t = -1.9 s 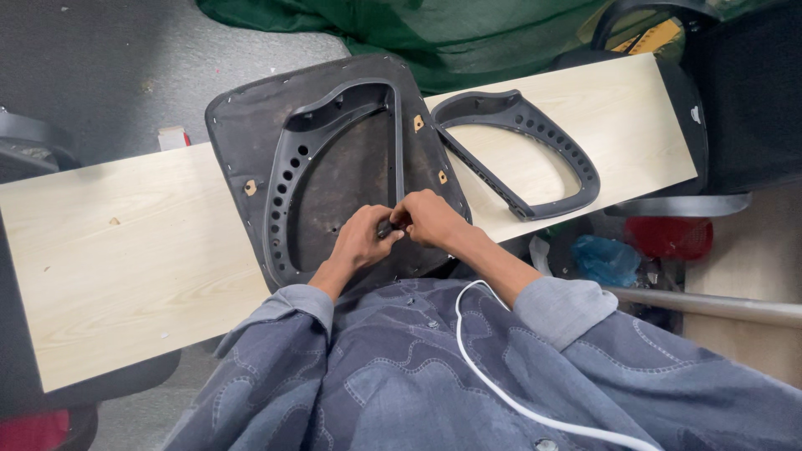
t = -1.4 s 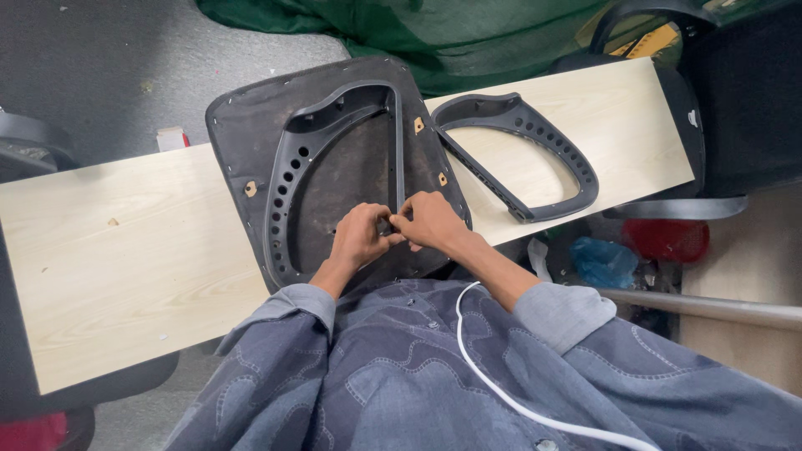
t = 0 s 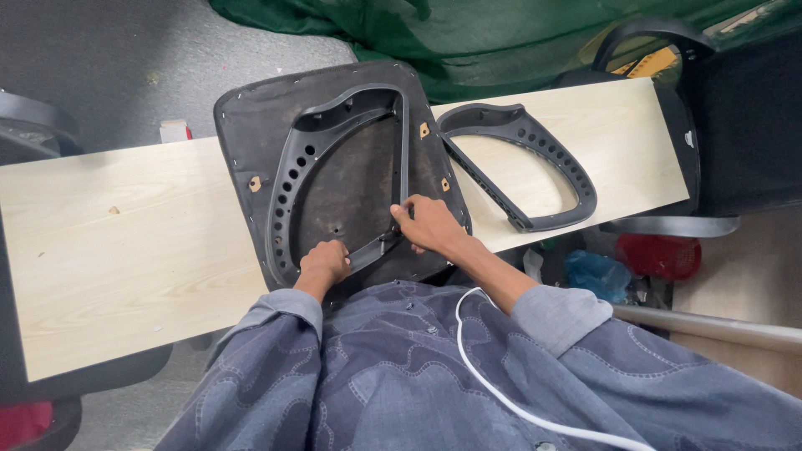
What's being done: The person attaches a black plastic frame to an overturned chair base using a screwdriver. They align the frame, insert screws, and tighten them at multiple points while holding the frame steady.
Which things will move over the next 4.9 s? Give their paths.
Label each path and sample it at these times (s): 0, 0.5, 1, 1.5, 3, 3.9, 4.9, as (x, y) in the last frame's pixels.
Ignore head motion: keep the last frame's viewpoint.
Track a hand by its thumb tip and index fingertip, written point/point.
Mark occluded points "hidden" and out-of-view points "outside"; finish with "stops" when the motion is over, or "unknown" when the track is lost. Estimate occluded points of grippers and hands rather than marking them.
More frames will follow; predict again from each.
right hand: (397, 211)/(407, 212) (403, 233)/(398, 218) (401, 223)/(407, 208) (399, 224)/(414, 220) (397, 224)/(405, 225) (396, 222)/(409, 230) (402, 225)/(407, 210)

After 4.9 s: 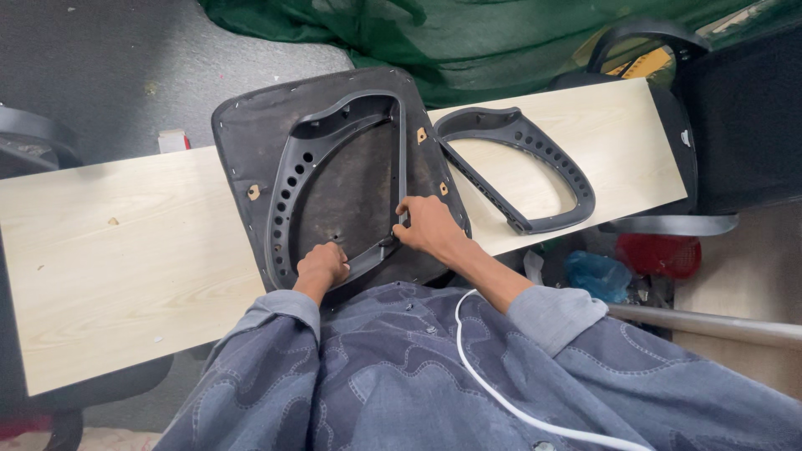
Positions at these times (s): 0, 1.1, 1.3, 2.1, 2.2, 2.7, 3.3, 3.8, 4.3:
left hand: (346, 271)/(344, 262) (348, 268)/(356, 252) (355, 267)/(356, 251) (354, 265)/(361, 247) (356, 266)/(365, 245) (367, 258)/(362, 244) (359, 262)/(364, 253) stops
right hand: (398, 227)/(403, 212) (393, 237)/(391, 218) (381, 225)/(399, 222) (386, 218)/(403, 221) (390, 212)/(404, 216) (396, 235)/(398, 220) (405, 239)/(405, 221) (399, 230)/(403, 219) (384, 238)/(400, 227)

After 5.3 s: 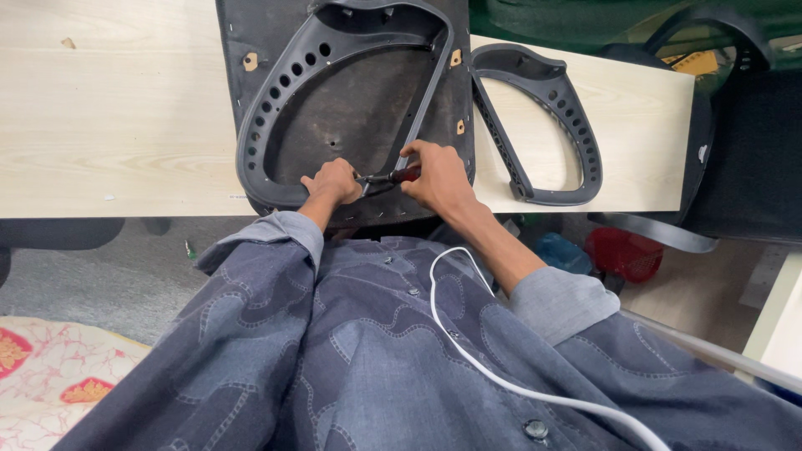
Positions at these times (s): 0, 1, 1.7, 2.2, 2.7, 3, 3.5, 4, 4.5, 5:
black plastic armrest frame with holes: (333, 44) (333, 46) (332, 47) (337, 45) (340, 49) (340, 49) (340, 49) (350, 49) (348, 60) (346, 71)
red and black screwdriver: (400, 175) (397, 176) (398, 175) (408, 176) (411, 178) (412, 180) (434, 183) stops
small metal screw: hidden hidden hidden hidden (367, 177) (366, 178) (353, 139) (371, 108) stops
left hand: (352, 189)/(357, 182) (354, 190)/(358, 183) (351, 192)/(357, 184) (359, 190)/(362, 173) (367, 186)/(369, 176) (357, 178)/(362, 177) (348, 145)/(348, 136) (364, 206)/(345, 186) (370, 219)/(358, 198) (373, 229)/(366, 202)
right hand: (407, 183)/(405, 154) (403, 184)/(391, 160) (405, 184)/(399, 159) (413, 185)/(408, 166) (413, 188)/(411, 169) (414, 187)/(412, 169) (435, 193)/(438, 175) (434, 192)/(443, 180) stops

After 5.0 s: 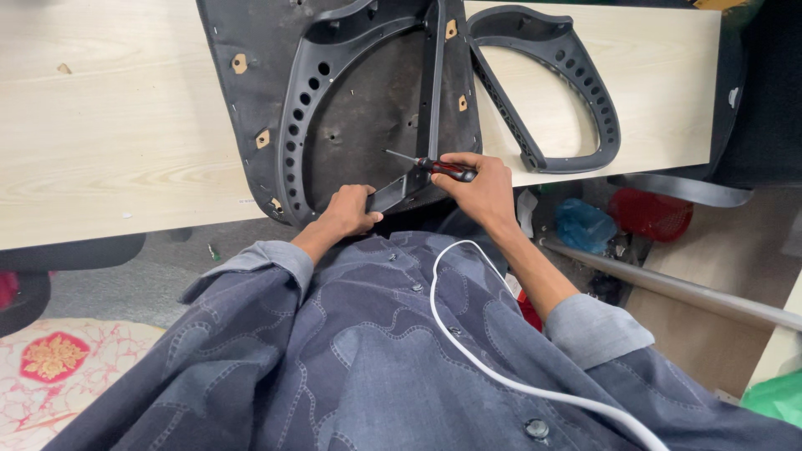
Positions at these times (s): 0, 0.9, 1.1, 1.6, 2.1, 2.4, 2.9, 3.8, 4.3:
black plastic armrest frame with holes: (330, 59) (320, 31) (320, 31) (320, 31) (320, 31) (320, 31) (322, 31) (343, 40) (339, 38)
red and black screwdriver: (436, 167) (430, 160) (430, 161) (430, 164) (432, 164) (430, 164) (426, 166) (431, 171) (408, 183)
left hand: (379, 218)/(370, 191) (317, 198)/(323, 175) (317, 151)/(311, 145) (296, 104)/(290, 99) (347, 104)/(346, 100) (346, 135)/(335, 134) (332, 200)/(299, 188) (356, 159)/(360, 146) (329, 162)/(309, 161)
right hand: (436, 178)/(446, 160) (430, 170)/(437, 150) (431, 175)/(438, 156) (432, 177)/(440, 157) (435, 177)/(442, 157) (433, 177)/(440, 157) (428, 179)/(436, 159) (431, 177)/(437, 166) (407, 188)/(412, 178)

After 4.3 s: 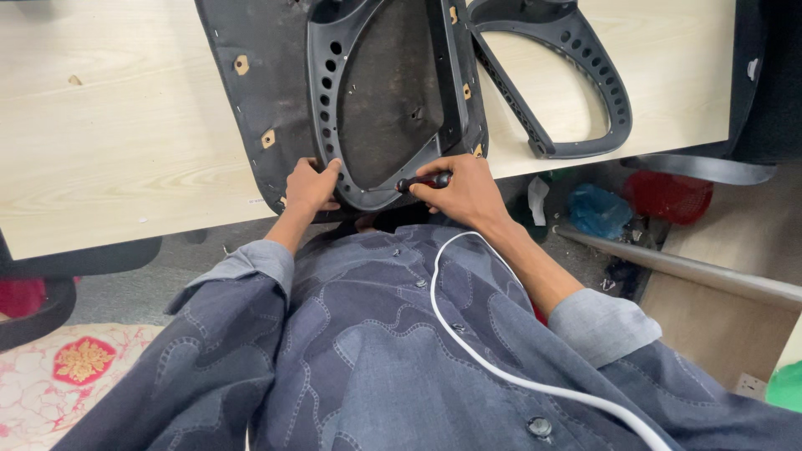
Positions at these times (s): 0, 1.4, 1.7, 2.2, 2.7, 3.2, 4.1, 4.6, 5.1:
black plastic armrest frame with holes: (341, 38) (344, 39) (349, 43) stops
red and black screwdriver: (416, 183) (394, 199) (396, 187) (388, 189) (373, 190) (390, 189) (393, 187) (390, 184) (386, 192)
left hand: (337, 164)/(317, 163) (337, 167)/(318, 169) (340, 168)/(322, 173) (327, 169)/(333, 128) (372, 205)/(371, 195) (362, 206)/(373, 199) (337, 206)/(361, 196) stops
right hand: (415, 188)/(420, 177) (413, 203)/(390, 203) (385, 180)/(402, 166) (393, 194)/(384, 187) (382, 195)/(374, 186) (394, 196)/(397, 182) (393, 193)/(396, 182) (384, 185)/(392, 185) (399, 198)/(383, 187)

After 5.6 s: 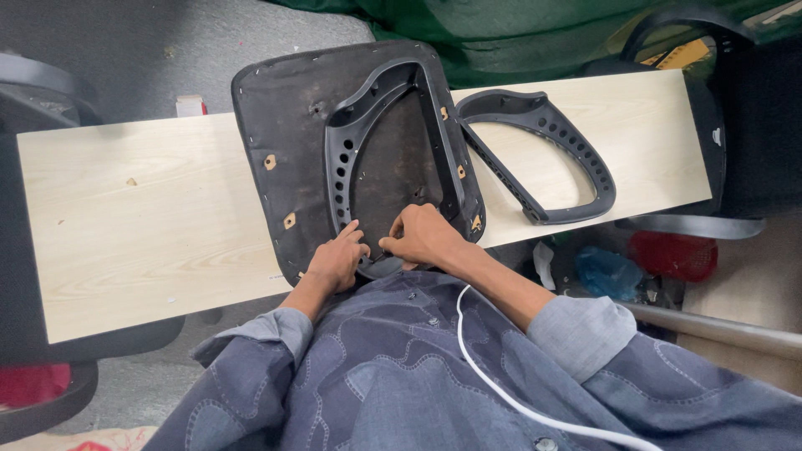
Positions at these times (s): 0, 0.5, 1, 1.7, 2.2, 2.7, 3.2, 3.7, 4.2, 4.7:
right hand: (388, 245)/(398, 245) (402, 257)/(385, 246) (388, 249)/(390, 232) (383, 241)/(397, 241) (402, 248)/(384, 247) (391, 252)/(387, 236) (380, 254)/(385, 236) (404, 249)/(383, 247) (393, 245)/(389, 233) (380, 256)/(382, 232)

